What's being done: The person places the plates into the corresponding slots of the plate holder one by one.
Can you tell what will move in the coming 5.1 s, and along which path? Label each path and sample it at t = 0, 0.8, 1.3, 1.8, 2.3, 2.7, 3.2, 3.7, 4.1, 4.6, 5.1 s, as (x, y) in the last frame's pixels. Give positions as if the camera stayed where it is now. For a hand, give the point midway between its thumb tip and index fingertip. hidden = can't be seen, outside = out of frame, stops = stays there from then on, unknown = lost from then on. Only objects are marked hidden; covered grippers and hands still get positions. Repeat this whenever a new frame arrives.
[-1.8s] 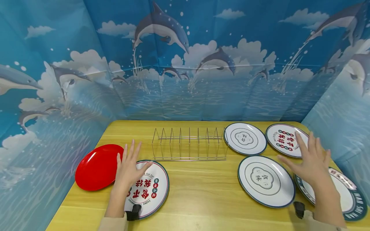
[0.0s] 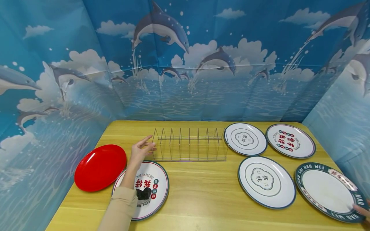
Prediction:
white plate with wide green lettered rim: (330, 192) hidden hidden hidden (311, 148) (272, 127) (231, 114) (193, 118) (180, 121) (171, 125) (170, 133)

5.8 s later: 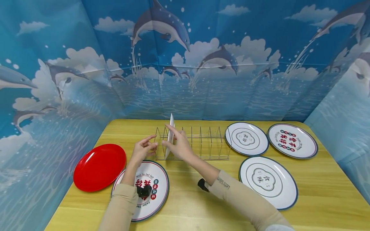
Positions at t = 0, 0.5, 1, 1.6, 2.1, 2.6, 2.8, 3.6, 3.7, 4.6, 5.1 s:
white plate with flower outline: (268, 182) (268, 182) (268, 182) (268, 182) (268, 182) (268, 182) (267, 182) (265, 179) (266, 177) (273, 142) (240, 123)
right hand: (169, 132) (211, 115) (266, 124) (306, 149) (311, 163) (297, 171) unknown

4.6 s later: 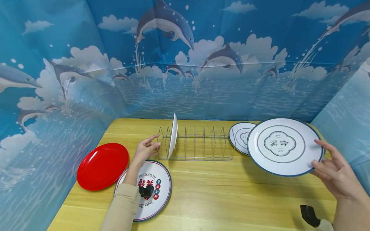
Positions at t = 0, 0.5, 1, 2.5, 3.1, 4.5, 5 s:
white plate with flower outline: (285, 146) (251, 128) (211, 126) (183, 133) (183, 136) stops
right hand: (318, 150) (279, 131) (229, 126) (182, 136) (181, 140) (318, 134) (333, 153)

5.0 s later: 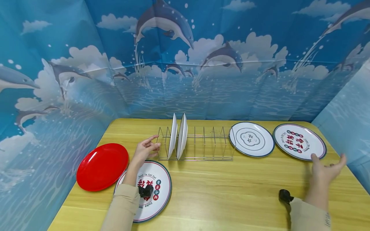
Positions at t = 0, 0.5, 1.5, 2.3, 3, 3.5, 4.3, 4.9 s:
white plate with red characters: (299, 142) (300, 142) (300, 142) (305, 143) (278, 117) (233, 118) (199, 125) (193, 132)
right hand: (334, 153) (326, 152) (319, 152) (327, 151) (302, 123) (254, 120) (209, 127) (196, 134)

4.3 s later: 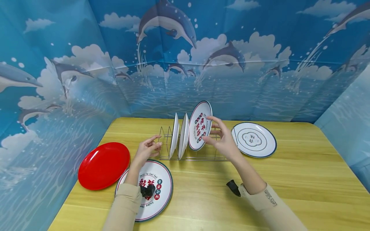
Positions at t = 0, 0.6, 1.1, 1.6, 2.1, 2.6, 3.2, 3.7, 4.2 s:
white plate with red characters: (201, 125) (194, 132) (193, 135) stops
white plate with flower outline: (254, 140) (254, 140) (254, 140) (254, 140) (254, 140) (254, 140) (253, 140) (254, 139) (262, 136)
right hand: (210, 127) (197, 134) (197, 138) (215, 127) (278, 125) (283, 139) (274, 146) (275, 144) (286, 138)

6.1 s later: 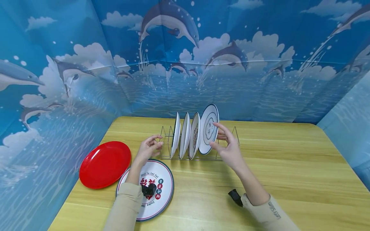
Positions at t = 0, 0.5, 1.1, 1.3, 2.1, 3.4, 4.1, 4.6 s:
white plate with flower outline: (209, 129) (205, 133) stops
white plate with red characters: (146, 189) (146, 189) (146, 189) (146, 189) (146, 189) (145, 189) (146, 171) (162, 151)
left hand: (168, 140) (168, 140) (168, 140) (168, 140) (154, 150) (130, 191) (132, 179) (143, 160)
right hand: (217, 133) (211, 139) (209, 144) (210, 143) (208, 168) (172, 177) (168, 171) (189, 150)

